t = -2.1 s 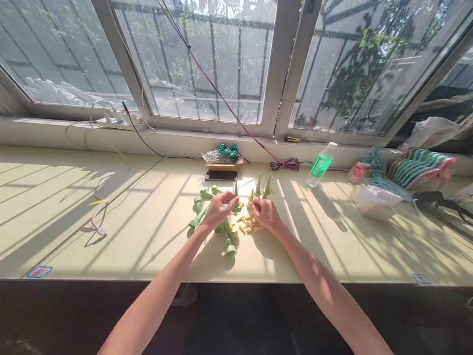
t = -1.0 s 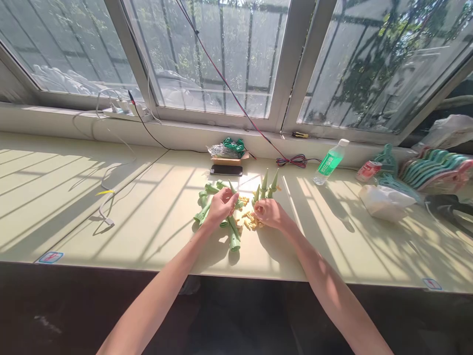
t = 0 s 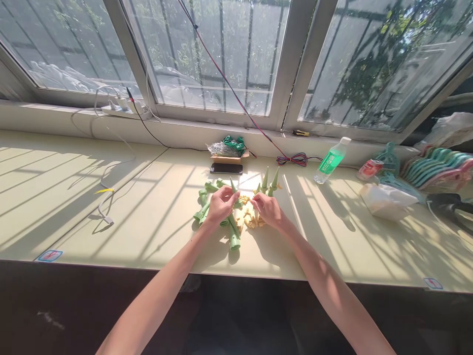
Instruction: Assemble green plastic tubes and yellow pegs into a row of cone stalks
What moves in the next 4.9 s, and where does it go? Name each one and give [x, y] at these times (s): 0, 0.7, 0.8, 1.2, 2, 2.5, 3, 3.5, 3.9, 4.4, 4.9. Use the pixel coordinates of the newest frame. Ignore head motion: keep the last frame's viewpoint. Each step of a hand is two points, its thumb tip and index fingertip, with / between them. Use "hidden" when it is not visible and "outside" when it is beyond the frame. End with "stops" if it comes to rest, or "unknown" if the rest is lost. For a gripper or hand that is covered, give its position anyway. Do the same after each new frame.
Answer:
green plastic cone tube: [234, 188] [235, 189] [235, 189] [237, 190] [238, 191] [240, 193] [240, 191] [241, 194] [242, 194] [237, 189] [241, 193]
left hand: [243, 193]/[236, 196] [243, 192]/[236, 197] [242, 192]/[236, 197] [244, 196]/[239, 197] [246, 198]/[240, 198] [247, 201]/[240, 200] [245, 201]/[241, 195] [246, 203]/[241, 200] [247, 203]/[244, 201] [244, 197]/[240, 196] [247, 201]/[243, 200]
right hand: [253, 201]/[254, 205] [253, 199]/[253, 202] [253, 199]/[253, 202] [250, 200]/[249, 203] [248, 202]/[247, 205] [248, 202]/[248, 206] [248, 202]/[245, 197] [248, 203]/[246, 209] [250, 202]/[253, 213] [244, 205]/[243, 200] [249, 202]/[248, 211]

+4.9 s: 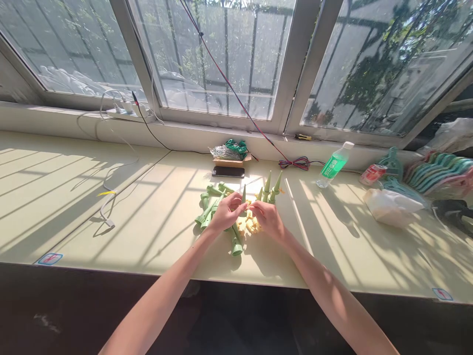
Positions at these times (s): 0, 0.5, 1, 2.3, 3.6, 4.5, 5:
right hand: [251, 206]/[251, 215] [251, 205]/[256, 217] [249, 207]/[246, 205] [249, 209]/[247, 204] [251, 205]/[250, 209] [251, 206]/[250, 212] [253, 206]/[260, 216]

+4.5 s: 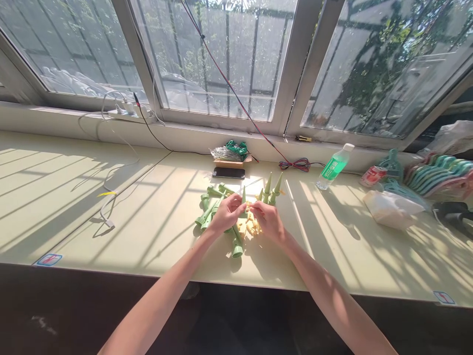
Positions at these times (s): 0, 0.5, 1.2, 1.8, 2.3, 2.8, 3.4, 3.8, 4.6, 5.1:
right hand: [252, 207]/[251, 214] [254, 207]/[260, 217] [250, 208]/[248, 203] [251, 207]/[251, 213] [251, 206]/[260, 219] [250, 208]/[248, 207] [249, 209]/[254, 219] [249, 205]/[257, 217] [250, 209]/[257, 221] [251, 206]/[256, 221]

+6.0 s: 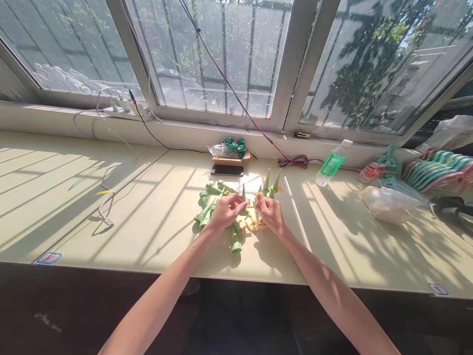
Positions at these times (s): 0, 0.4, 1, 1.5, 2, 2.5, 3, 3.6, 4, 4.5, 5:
green plastic cone tube: [244, 196] [245, 203] [242, 211] [241, 210] [241, 210] [241, 210] [241, 210] [240, 206] [238, 191] [239, 195] [240, 195]
left hand: [248, 203]/[245, 202] [248, 209]/[246, 200] [241, 204]/[242, 204] [231, 193]/[231, 197] [233, 195]/[234, 198] [235, 196]/[236, 199] [247, 207]/[247, 206] [246, 208]/[248, 206] [241, 199]/[244, 195] [247, 203]/[246, 194] [247, 205]/[246, 194]
right hand: [258, 194]/[257, 211] [261, 199]/[265, 210] [264, 199]/[269, 208] [261, 205]/[265, 210] [263, 208]/[264, 211] [258, 200]/[258, 204] [257, 201]/[256, 204] [257, 202]/[256, 205] [255, 200]/[254, 203] [256, 199]/[254, 199] [257, 198]/[254, 199]

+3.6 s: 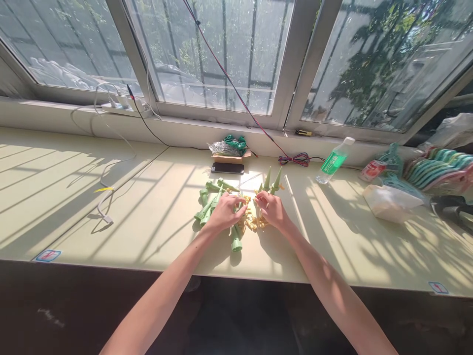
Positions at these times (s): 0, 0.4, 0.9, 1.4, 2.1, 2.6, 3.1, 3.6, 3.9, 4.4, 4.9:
green plastic cone tube: [240, 204] [238, 189] [240, 193] [240, 193] stops
left hand: [247, 206]/[248, 204] [242, 197]/[244, 193] [247, 201]/[246, 192] [248, 203]/[247, 192] [250, 204]/[250, 194] [250, 204]/[250, 195] [250, 205]/[251, 194] [249, 206]/[253, 196] [249, 204]/[251, 195] [249, 208]/[255, 198] [248, 205]/[251, 195]
right hand: [257, 200]/[256, 203] [255, 198]/[254, 201] [257, 197]/[254, 197] [257, 196]/[255, 197] [254, 199]/[251, 200] [253, 200]/[250, 200] [252, 200]/[251, 202] [255, 196]/[254, 208] [251, 201]/[251, 200] [253, 198]/[258, 213] [251, 202]/[251, 202]

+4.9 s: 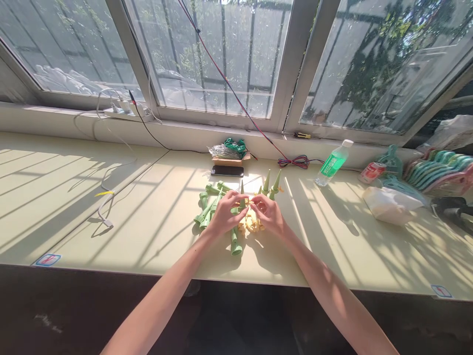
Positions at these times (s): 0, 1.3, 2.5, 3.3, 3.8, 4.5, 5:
right hand: [250, 205]/[251, 205] [252, 203]/[254, 212] stops

